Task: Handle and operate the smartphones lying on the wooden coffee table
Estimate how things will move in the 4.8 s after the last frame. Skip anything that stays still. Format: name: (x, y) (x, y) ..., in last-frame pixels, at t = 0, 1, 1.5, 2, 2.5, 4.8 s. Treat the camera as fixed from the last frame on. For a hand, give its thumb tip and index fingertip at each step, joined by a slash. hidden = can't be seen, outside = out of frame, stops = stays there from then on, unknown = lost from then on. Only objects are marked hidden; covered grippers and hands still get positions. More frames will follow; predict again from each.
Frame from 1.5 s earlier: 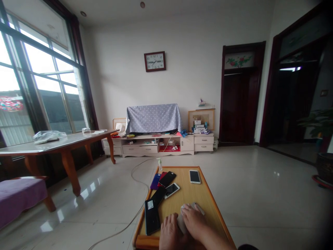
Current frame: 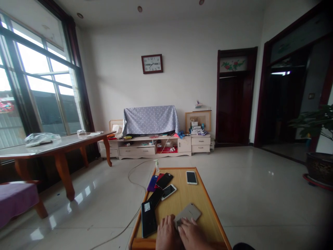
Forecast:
gold-backed smartphone with white front: (187, 216) (185, 218) (185, 218) (187, 218) (188, 217) (194, 177)
small white wipe: (179, 223) (190, 211) (185, 210) (194, 214) (199, 203) (201, 182)
left hand: (176, 232)/(175, 220) (181, 237)/(175, 220) (181, 237)/(175, 220) (182, 234)/(176, 219) (188, 229)/(181, 219) (192, 176)/(194, 178)
right hand: (179, 228)/(176, 227) (187, 217)/(186, 216) (184, 214)/(182, 214) (196, 222)/(193, 217) (203, 207)/(199, 205) (201, 181)/(198, 179)

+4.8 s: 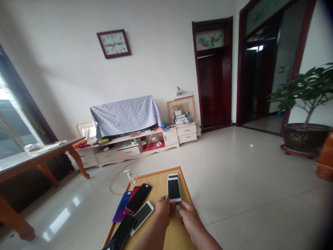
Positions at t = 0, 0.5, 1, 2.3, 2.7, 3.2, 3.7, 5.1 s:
white smartphone with black screen: (141, 217) (141, 217) (141, 217) (142, 218) (148, 223) outside outside outside
small white wipe: (178, 210) (176, 207) (175, 204) (167, 219) (165, 229) outside outside outside
left hand: (169, 194)/(171, 196) (172, 191)/(172, 195) (170, 196)/(168, 192) (154, 225)/(150, 211) (155, 249)/(153, 230) outside outside outside
right hand: (177, 209)/(174, 204) (174, 204)/(174, 199) (173, 202)/(177, 194) (165, 216)/(168, 209) (165, 226)/(167, 218) outside/(164, 242) outside outside

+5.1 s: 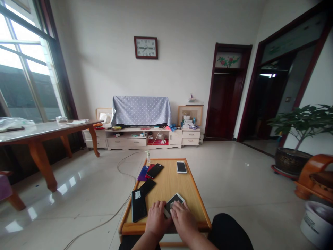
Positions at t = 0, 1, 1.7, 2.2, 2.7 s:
left hand: (168, 214)/(166, 207) (169, 216)/(166, 207) (167, 217)/(164, 202) (167, 213)/(164, 206) (163, 213)/(161, 200)
right hand: (173, 209)/(170, 206) (172, 203)/(169, 202) (170, 205)/(169, 202) (169, 208)/(166, 208) (165, 209)/(159, 210)

